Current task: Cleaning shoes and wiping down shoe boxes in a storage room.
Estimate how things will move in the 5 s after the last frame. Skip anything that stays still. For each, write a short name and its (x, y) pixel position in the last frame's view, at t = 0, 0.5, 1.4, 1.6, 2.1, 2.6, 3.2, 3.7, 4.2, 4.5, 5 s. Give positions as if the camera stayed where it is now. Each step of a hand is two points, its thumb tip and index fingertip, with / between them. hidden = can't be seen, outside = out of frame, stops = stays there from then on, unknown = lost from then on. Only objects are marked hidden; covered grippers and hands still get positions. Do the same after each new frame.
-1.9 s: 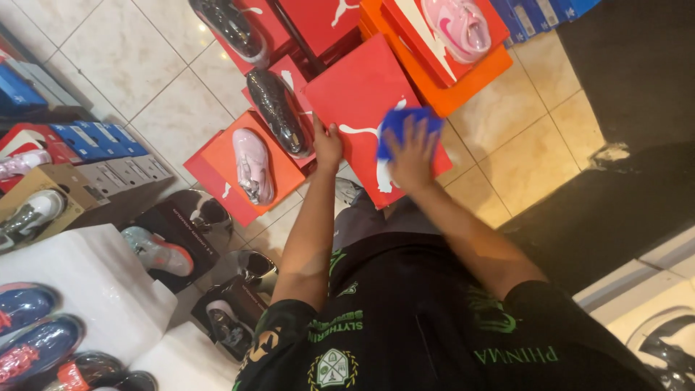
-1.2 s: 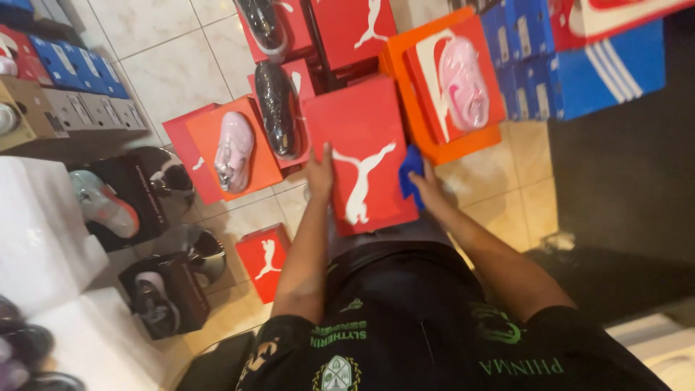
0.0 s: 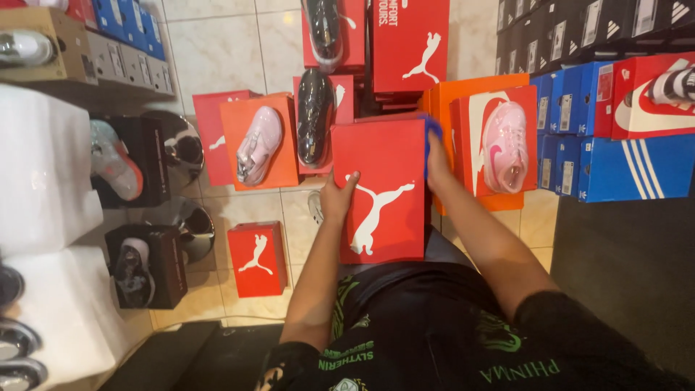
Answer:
blue cleaning cloth: (431, 135) (423, 108) (430, 184) (427, 135) (429, 186) (431, 202) (431, 155) (429, 161) (435, 252) (367, 271) (374, 268)
right hand: (422, 130)/(415, 135) (425, 109)/(418, 111) (415, 174)/(409, 177) (419, 132)/(412, 131) (421, 180)/(414, 181) (423, 188)/(416, 188) (431, 155)/(418, 157) (427, 162)/(415, 166) (448, 244)/(434, 240) (386, 255)/(377, 256) (395, 262)/(385, 248)

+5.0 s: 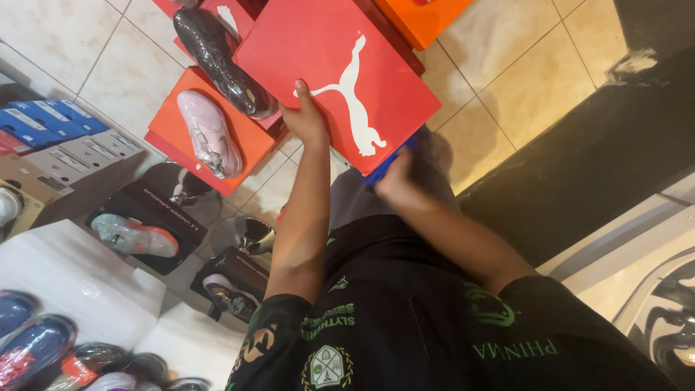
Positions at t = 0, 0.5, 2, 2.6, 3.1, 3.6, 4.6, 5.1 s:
blue cleaning cloth: (389, 163) (433, 131) outside outside outside outside outside outside
red Puma shoe box: (338, 74) (339, 75) (345, 51) (348, 48) (349, 42) (333, 30) (349, 28) (353, 34)
left hand: (300, 76)/(283, 86) (301, 76)/(283, 83) (308, 51)/(283, 55) (309, 52)/(285, 56) (295, 73)/(290, 53) (307, 82)/(291, 66) (304, 97)/(310, 70) (300, 106)/(314, 76)
right hand: (409, 144)/(391, 136) (454, 114)/(442, 116) outside outside (331, 17)/outside (313, 1)/outside (304, 3)/outside (354, 33)/(311, 0)

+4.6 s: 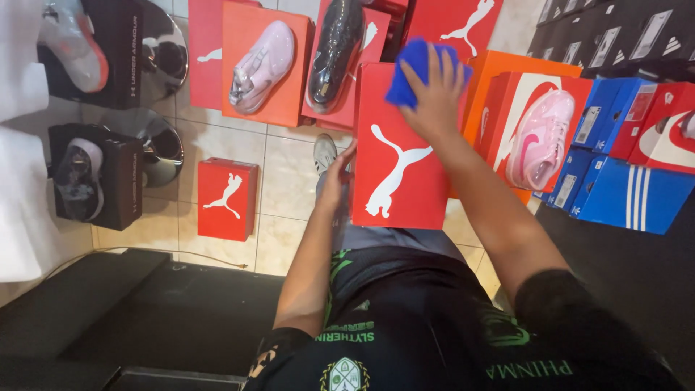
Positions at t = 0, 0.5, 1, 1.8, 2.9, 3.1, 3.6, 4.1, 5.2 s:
blue cleaning cloth: (424, 73) (424, 119) (389, 187) (373, 159) (374, 107) (400, 124) (374, 88) (378, 161) (374, 186)
left hand: (342, 155)/(357, 141) (331, 156)/(352, 144) (309, 154)/(352, 147) (333, 155)/(351, 150) (354, 171)/(351, 155) (356, 170)/(355, 154) (354, 172)/(353, 155) (354, 169)/(354, 156) (353, 164)/(349, 151)
right hand: (395, 108)/(399, 64) (403, 150)/(400, 111) (395, 220)/(371, 196) (374, 194)/(356, 165) (364, 140)/(352, 104) (387, 154)/(376, 120) (361, 122)/(351, 83) (371, 191)/(355, 161) (370, 221)/(355, 198)

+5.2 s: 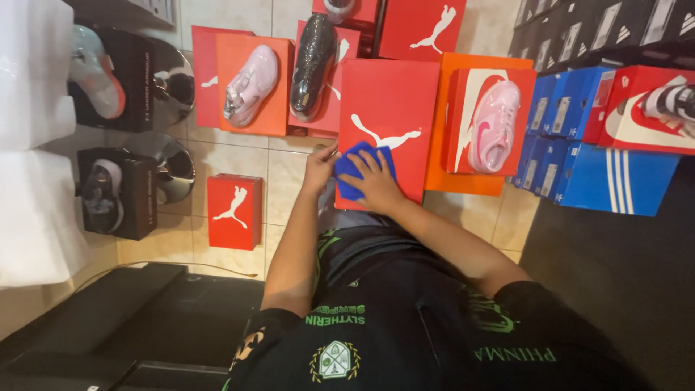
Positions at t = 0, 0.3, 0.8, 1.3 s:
blue cleaning cloth: (362, 171) (405, 176) (420, 135) (395, 133)
red Puma shoe box: (386, 134) (386, 133) (379, 138) (371, 134)
left hand: (342, 152)/(339, 140) (342, 149)/(338, 137) (338, 149)/(335, 137) (333, 143)/(333, 119)
right hand: (360, 205)/(344, 183) (393, 206)/(385, 180) (417, 118)/(432, 107) (403, 113)/(397, 113)

